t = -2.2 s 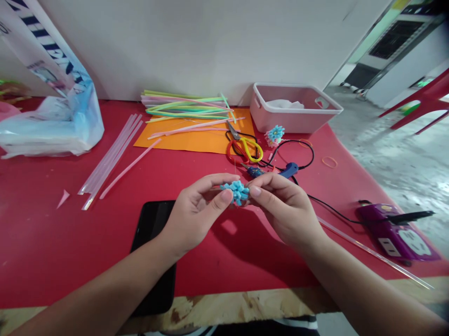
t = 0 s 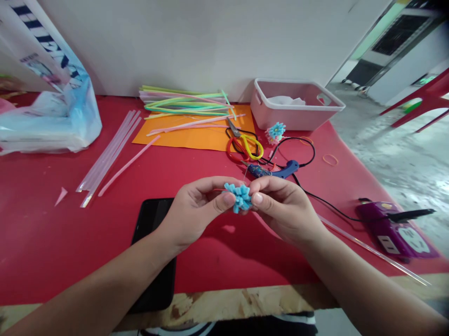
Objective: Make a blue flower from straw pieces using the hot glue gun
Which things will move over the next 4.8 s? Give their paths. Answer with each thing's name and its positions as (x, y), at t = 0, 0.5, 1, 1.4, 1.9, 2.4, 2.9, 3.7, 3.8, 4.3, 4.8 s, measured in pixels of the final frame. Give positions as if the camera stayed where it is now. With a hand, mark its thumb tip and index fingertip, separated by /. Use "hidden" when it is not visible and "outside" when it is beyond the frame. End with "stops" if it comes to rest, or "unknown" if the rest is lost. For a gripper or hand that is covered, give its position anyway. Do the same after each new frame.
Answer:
left hand: (240, 195)/(243, 185) (242, 195)/(245, 185) (246, 210)/(250, 186) (244, 207)/(248, 184) (244, 208)/(248, 184) (244, 209)/(249, 187) (245, 209)/(240, 188) (247, 215)/(243, 187) (247, 214)/(244, 183) (236, 189)/(233, 178) (239, 195)/(239, 179)
right hand: (251, 198)/(250, 196) (257, 189)/(251, 193) (253, 189)/(251, 196) (250, 191)/(249, 191) (250, 190)/(251, 194) (247, 186)/(247, 195) (246, 190)/(249, 195) (248, 187)/(251, 198) (250, 185)/(250, 196) (251, 184)/(246, 187) (249, 188)/(248, 191)

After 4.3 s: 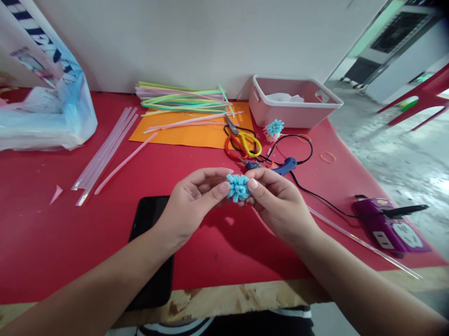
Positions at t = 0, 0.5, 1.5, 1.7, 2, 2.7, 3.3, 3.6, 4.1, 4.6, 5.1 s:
blue pipe-cleaner flower on a wire stem: (238, 188) (238, 192) (241, 195) (244, 194) (244, 195) (245, 202) (243, 206) (242, 206) (245, 202) (246, 207) (245, 200)
left hand: (233, 185)/(231, 175) (237, 192)/(236, 176) (247, 208)/(242, 184) (243, 200)/(239, 190) (244, 198)/(247, 198) (235, 205)/(247, 194) (234, 209)/(249, 197) (234, 210)/(249, 198) (240, 202)/(248, 195) (244, 206)/(250, 203) (243, 201)/(246, 196)
right hand: (248, 180)/(244, 184) (247, 185)/(245, 188) (255, 195)/(259, 188) (258, 203)/(261, 196) (255, 206)/(264, 186) (253, 204)/(253, 195) (251, 207)/(250, 203) (249, 207)/(249, 204) (263, 200)/(256, 197) (254, 208)/(255, 203) (257, 202)/(256, 196)

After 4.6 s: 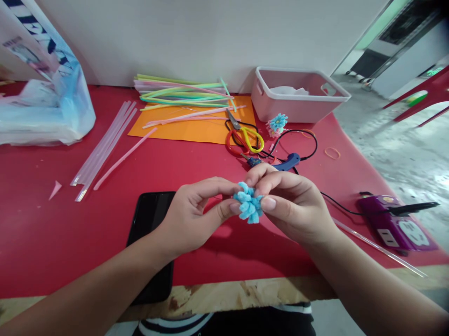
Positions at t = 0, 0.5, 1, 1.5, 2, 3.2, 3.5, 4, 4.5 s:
blue pipe-cleaner flower on a wire stem: (248, 203) (247, 196) (249, 198) (248, 199) (246, 200) (250, 203) (250, 201) (234, 187) (241, 192)
left hand: (246, 202)/(253, 199) (245, 197)/(249, 192) (246, 201)/(250, 192) (249, 204)/(248, 194) (247, 203)/(247, 194) (253, 209)/(237, 200) (259, 214)/(242, 189) (239, 201)/(234, 176) (249, 208)/(245, 175)
right hand: (257, 205)/(258, 199) (260, 198)/(259, 191) (260, 196)/(256, 195) (263, 191)/(259, 197) (253, 196)/(253, 198) (259, 200)/(254, 199) (260, 199)/(256, 195) (246, 194)/(249, 186) (258, 182)/(260, 179)

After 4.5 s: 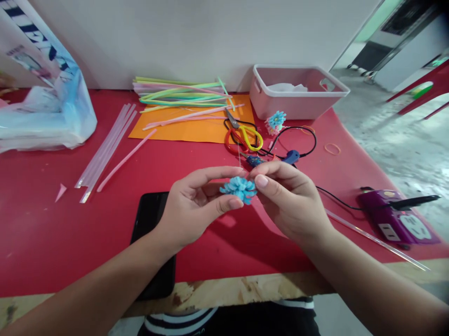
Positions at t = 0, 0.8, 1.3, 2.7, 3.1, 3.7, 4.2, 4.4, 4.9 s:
left hand: (247, 205)/(242, 174) (250, 214)/(242, 185) (248, 218)/(244, 189) (252, 216)/(245, 182) (254, 221)/(248, 186) (237, 200)/(241, 175) (248, 213)/(248, 169) (245, 202)/(247, 176) (246, 197)/(246, 184)
right hand: (255, 180)/(257, 176) (249, 189)/(248, 181) (248, 187)/(248, 180) (251, 194)/(243, 188) (248, 199)/(243, 196) (251, 198)/(253, 187) (255, 201)/(258, 195) (258, 199)/(259, 196) (256, 199)/(256, 199)

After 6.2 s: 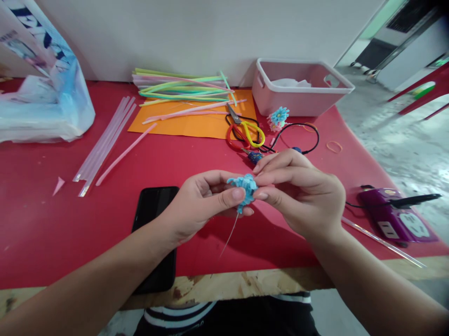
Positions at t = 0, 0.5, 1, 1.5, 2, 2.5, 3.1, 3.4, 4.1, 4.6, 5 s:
left hand: (249, 192)/(246, 185) (252, 200)/(242, 180) (252, 195)/(242, 188) (256, 201)/(243, 193) (253, 196)/(240, 189) (254, 210)/(238, 185) (258, 219)/(235, 189) (254, 204)/(237, 187) (251, 200)/(244, 166) (248, 192)/(246, 176) (252, 197)/(248, 184)
right hand: (250, 194)/(253, 184) (252, 190)/(254, 186) (255, 190)/(249, 187) (251, 194)/(250, 190) (251, 200)/(252, 186) (255, 198)/(253, 191) (248, 205)/(251, 193) (249, 197)/(253, 189) (260, 199)/(256, 195) (256, 201)/(254, 197) (251, 207)/(257, 205)

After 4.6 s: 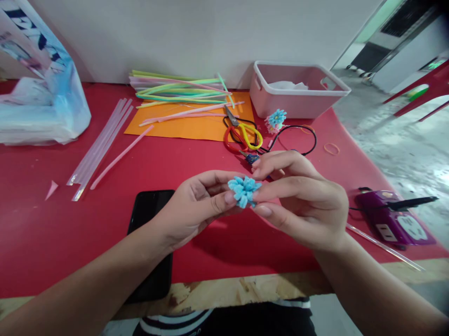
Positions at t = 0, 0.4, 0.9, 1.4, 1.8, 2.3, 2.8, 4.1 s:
blue pipe-cleaner flower on a wire stem: (244, 191) (246, 196) (243, 192) (242, 191) (241, 192) (239, 196) (244, 190) (240, 181)
left hand: (244, 197)/(242, 180) (249, 202)/(244, 188) (246, 199)/(250, 171) (246, 202)/(246, 178) (247, 206)/(245, 183) (237, 207)/(244, 186) (243, 207)/(231, 171) (242, 191)/(236, 167)
right hand: (253, 206)/(251, 203) (248, 213)/(253, 211) (249, 215)/(255, 204) (247, 208)/(249, 204) (244, 208)/(249, 205) (253, 216)/(269, 183) (254, 204)/(269, 191) (252, 193)/(251, 189)

